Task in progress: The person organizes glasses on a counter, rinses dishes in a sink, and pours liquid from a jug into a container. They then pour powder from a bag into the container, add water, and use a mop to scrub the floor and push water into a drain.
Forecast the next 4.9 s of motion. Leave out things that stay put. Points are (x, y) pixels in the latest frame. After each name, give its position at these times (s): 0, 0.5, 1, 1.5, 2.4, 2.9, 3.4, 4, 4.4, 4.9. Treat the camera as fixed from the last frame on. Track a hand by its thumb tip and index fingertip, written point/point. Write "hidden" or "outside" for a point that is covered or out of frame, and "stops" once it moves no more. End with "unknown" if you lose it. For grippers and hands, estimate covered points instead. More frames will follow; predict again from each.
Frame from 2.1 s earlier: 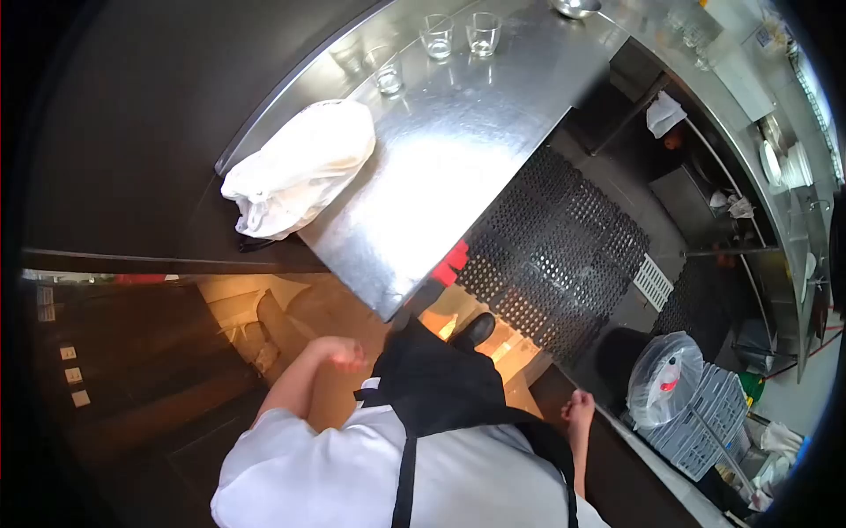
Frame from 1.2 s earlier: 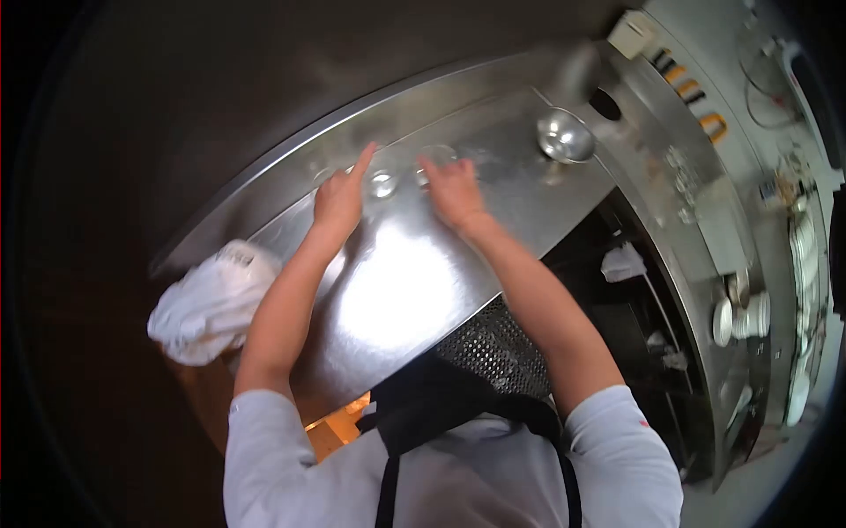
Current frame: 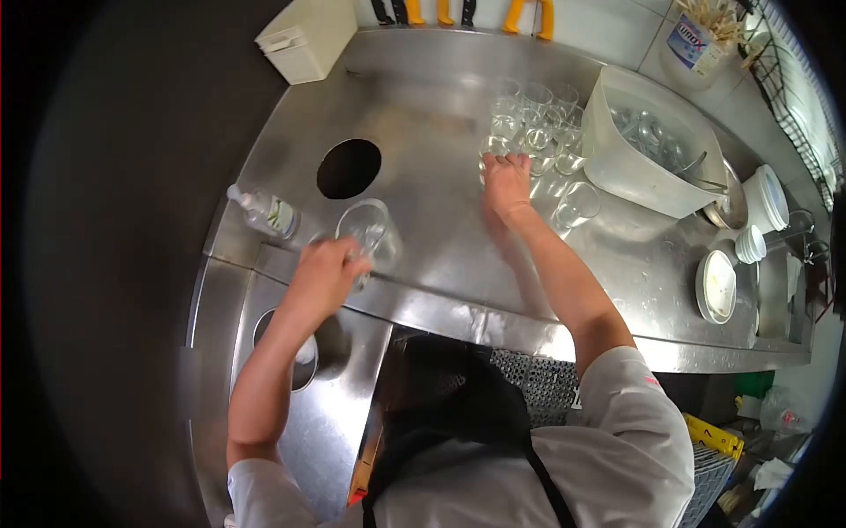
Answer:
clear drinking glass: (360, 244) (438, 105) (455, 100) (455, 100) hidden hidden hidden hidden hidden hidden
clear drinking glass: (371, 227) (470, 96) (473, 91) (473, 91) hidden hidden hidden hidden hidden hidden
clear drinking glass: (497, 164) (487, 158) (490, 153) (482, 126) hidden hidden hidden hidden hidden hidden
clear drinking glass: (575, 207) (578, 211) (538, 207) (509, 159) hidden hidden hidden hidden hidden hidden
square white dish: (718, 285) (718, 285) (718, 285) (718, 285) (718, 285) (718, 285) (716, 279) (773, 306) (764, 309) (767, 266)
round white shallow bowl: (714, 289) (714, 289) (714, 289) (714, 289) (714, 289) (714, 289) (718, 287) (775, 305) (777, 311) (774, 316)
left hand: (365, 264)/(355, 256) (470, 107)/(460, 105) (502, 174)/(494, 154) (468, 154)/(448, 126) (606, 401)/(603, 366) (701, 313)/(689, 306) (706, 304)/(702, 298) (769, 327)/(762, 308) (774, 332)/(766, 319) (771, 341)/(764, 329)
right hand: (486, 171)/(488, 161) (571, 206)/(586, 190) (546, 214)/(551, 208) (516, 184)/(530, 164) (607, 485)/(621, 482) (675, 497)/(678, 498) (744, 430)/(744, 426) (788, 307)/(789, 303) (777, 307)/(774, 309) (784, 270)/(781, 270)

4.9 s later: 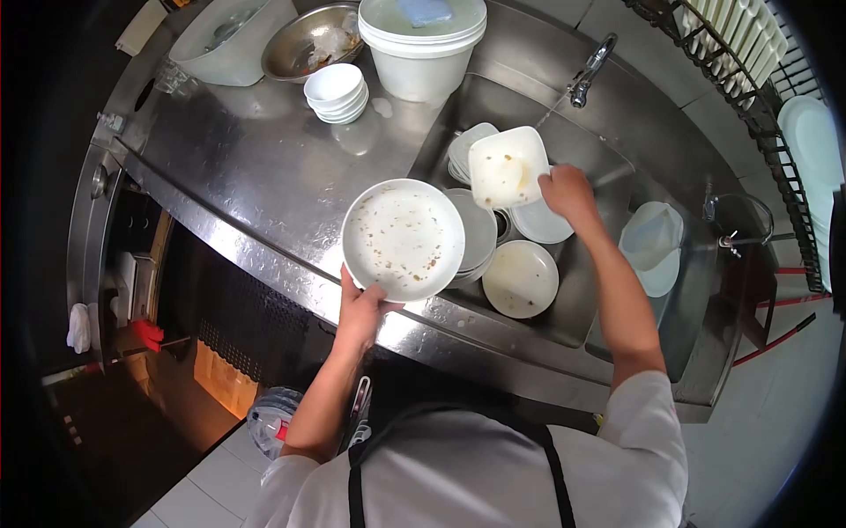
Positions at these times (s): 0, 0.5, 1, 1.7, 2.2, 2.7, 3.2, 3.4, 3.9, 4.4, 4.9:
square white dish: (508, 168) (486, 150) stops
round white shallow bowl: (403, 240) (375, 260) (516, 249) (523, 275) stops
left hand: (382, 291)/(363, 253) (360, 319)/(337, 279) (471, 276)/(437, 241) (394, 299)/(385, 280) (400, 310)/(390, 288) (366, 341)/(355, 318) (335, 400)/(323, 394) (327, 402)/(319, 397) (319, 396)/(315, 395) (331, 332)/(331, 324) (510, 401)/(511, 386)
right hand: (545, 177)/(552, 183) (502, 159)/(511, 165) (560, 242)/(559, 238) (549, 258)/(553, 254) (567, 95)/(570, 86) (577, 124)/(604, 108) (532, 299)/(548, 272) (430, 322)/(451, 280) (426, 358)/(448, 329) (602, 433)/(616, 431) (473, 462)/(467, 462)

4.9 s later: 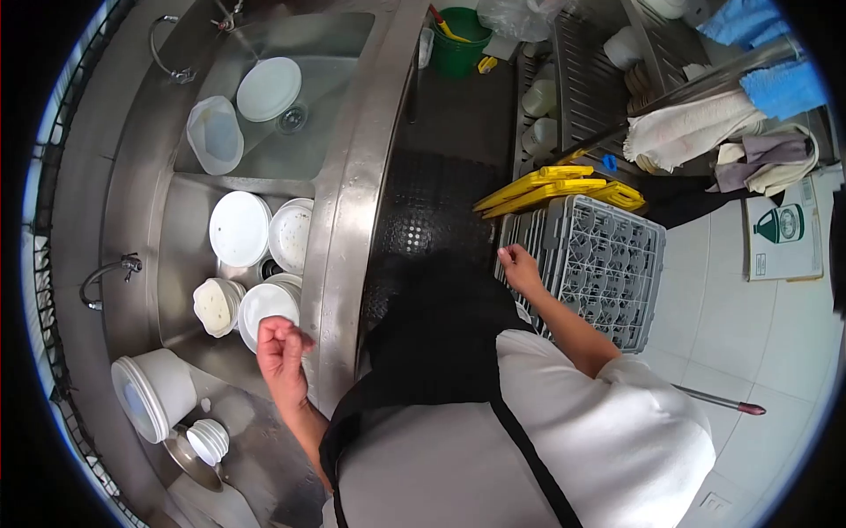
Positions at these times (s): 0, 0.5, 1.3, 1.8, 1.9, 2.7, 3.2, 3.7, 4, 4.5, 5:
round translucent plastic container: (541, 136) (541, 136) (541, 136) (541, 136) (541, 136) (541, 136) (541, 136) (541, 170) (543, 183) (536, 170) (533, 158)
dark scouring pad: hidden hidden hidden hidden hidden (547, 157) (524, 124) hidden hidden hidden hidden
left hand: (294, 331)/(289, 326) (392, 184)/(376, 174) (403, 112)/(365, 80) (396, 121)/(368, 81) (395, 120)/(368, 80) (398, 116)/(370, 81) (399, 110)/(371, 79) (401, 104)/(373, 75) (406, 106)/(377, 80) (408, 102)/(377, 78) (408, 94)/(371, 77)
right hand: (498, 249)/(504, 250) (476, 145)/(476, 152) (554, 146)/(563, 164) (547, 114)/(550, 128) (547, 112)/(552, 124) (556, 148)/(556, 160) (525, 127)/(527, 120) (540, 168)/(550, 168) (537, 188)/(540, 187) (529, 182)/(534, 178) (565, 145)/(562, 158)

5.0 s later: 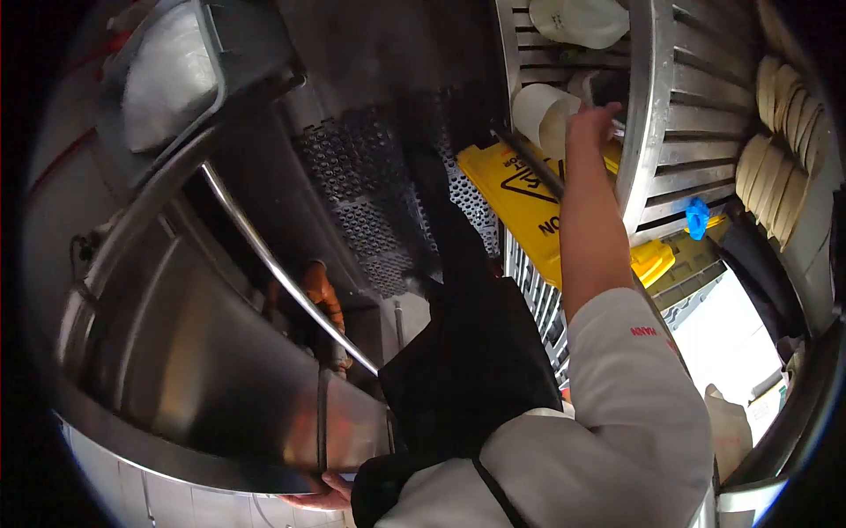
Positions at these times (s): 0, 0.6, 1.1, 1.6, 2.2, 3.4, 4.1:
round translucent plastic container: (547, 117) (520, 125) outside outside (298, 475) (277, 473) (284, 476)
cut plastic jug scoop: hidden hidden (209, 453) (209, 453) (209, 453) (251, 491) (254, 505)
left hand: (318, 475)/(275, 490) (333, 483)/(275, 491) outside outside/(344, 527) (317, 486)/(322, 483) (303, 475)/(300, 470) (309, 482)/(308, 481)
right hand: (615, 101)/(603, 113) (491, 147)/(495, 145) (452, 517)/(456, 515) outside (195, 471)/(171, 465) (238, 501)/(236, 503) (249, 523)/(253, 520)

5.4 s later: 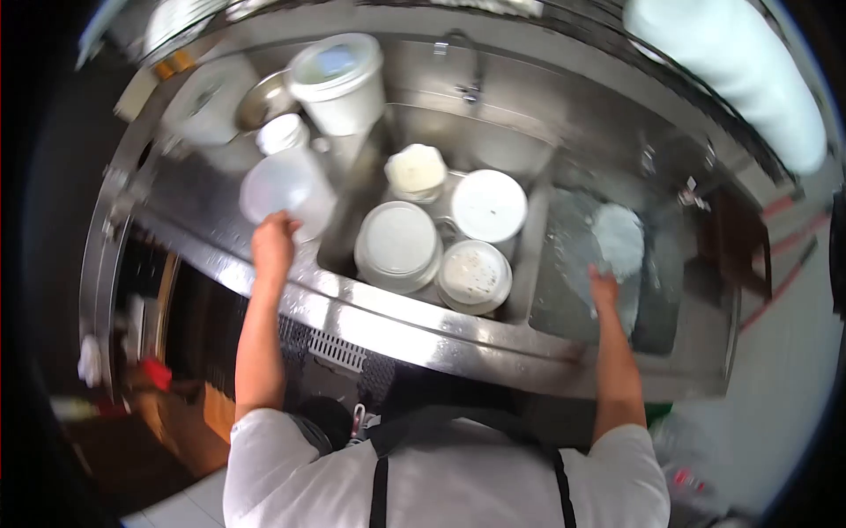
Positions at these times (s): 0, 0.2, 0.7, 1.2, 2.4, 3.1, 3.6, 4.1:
round translucent plastic container: (287, 193) (270, 201) stops
cut plastic jug scoop: (591, 271) (595, 276) (583, 297) stops
left hand: (296, 223)/(288, 221) (260, 209)/(259, 199) (528, 308)/(539, 281) (641, 414)/(665, 384) (654, 407)/(687, 382) unknown
right hand: (591, 265)/(606, 270) (613, 274)/(632, 277) (564, 463)/(571, 470) (547, 460)/(543, 464) (593, 413)/(587, 413) (533, 466)/(528, 464) (562, 465)/(554, 462) (575, 482)/(563, 488)

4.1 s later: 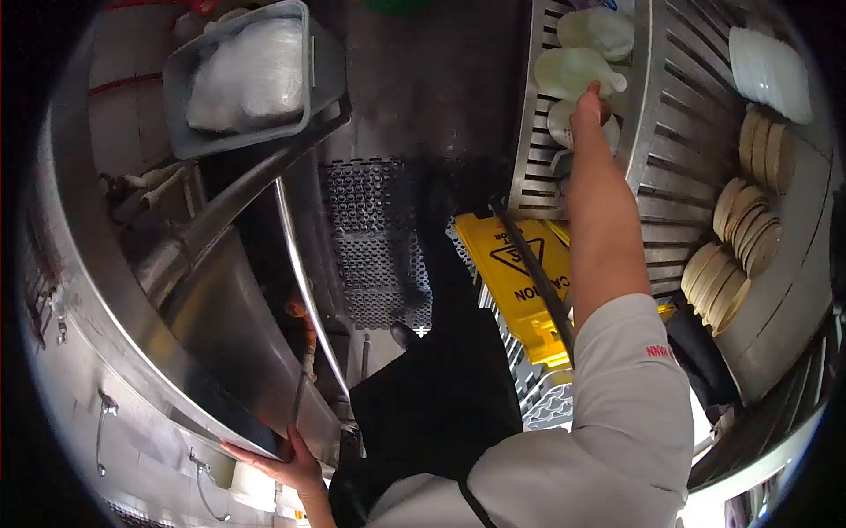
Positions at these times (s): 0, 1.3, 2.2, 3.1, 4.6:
gallon jug of yellowish liquid: (576, 74) (373, 497) outside outside (554, 83)
left hand: (285, 427)/(226, 444) (289, 487)/(231, 483) outside outside (250, 414)/(188, 418)
right hand: (589, 83)/(598, 97) outside outside outside (583, 80)/(581, 95)

